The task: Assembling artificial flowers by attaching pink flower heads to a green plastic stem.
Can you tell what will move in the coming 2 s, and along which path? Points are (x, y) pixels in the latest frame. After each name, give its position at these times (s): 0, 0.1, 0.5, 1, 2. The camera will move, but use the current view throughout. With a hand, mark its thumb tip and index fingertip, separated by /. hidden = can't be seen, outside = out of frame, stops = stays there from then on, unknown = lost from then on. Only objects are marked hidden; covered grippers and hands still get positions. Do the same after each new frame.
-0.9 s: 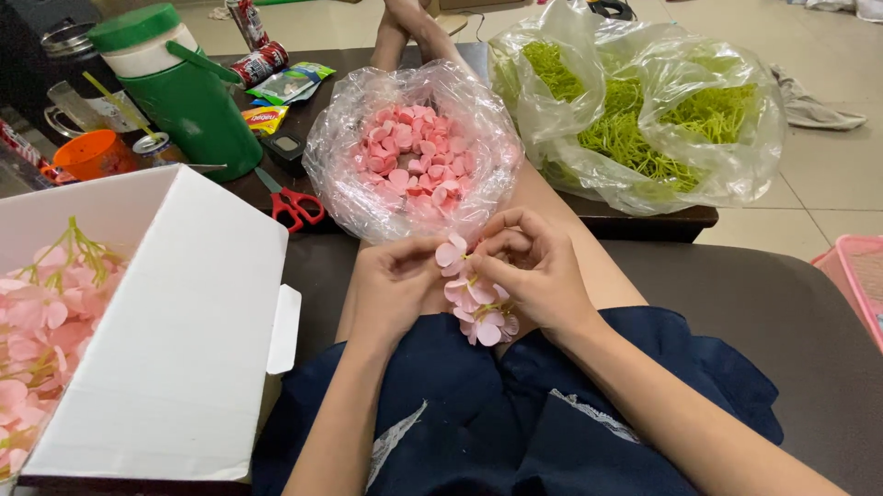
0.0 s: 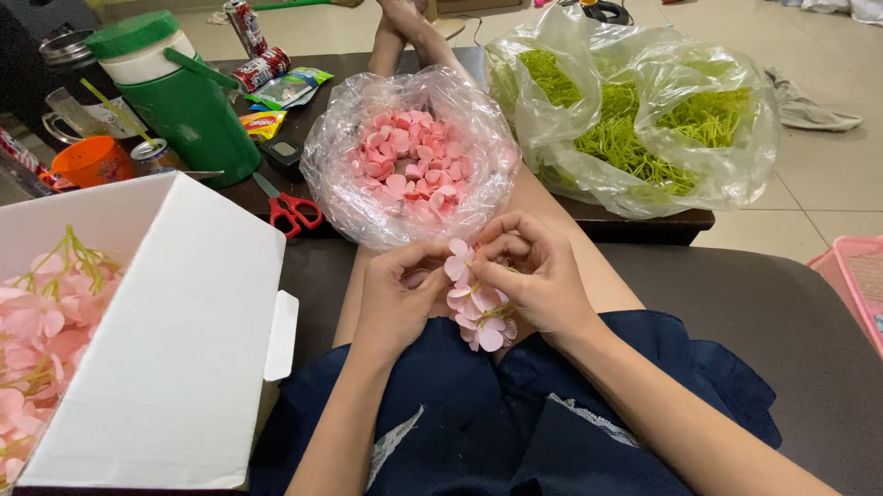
left hand: (455, 267)/(461, 249) (459, 268)/(464, 253) (460, 267)/(464, 259) (458, 264)/(461, 260) (423, 243)/(434, 256)

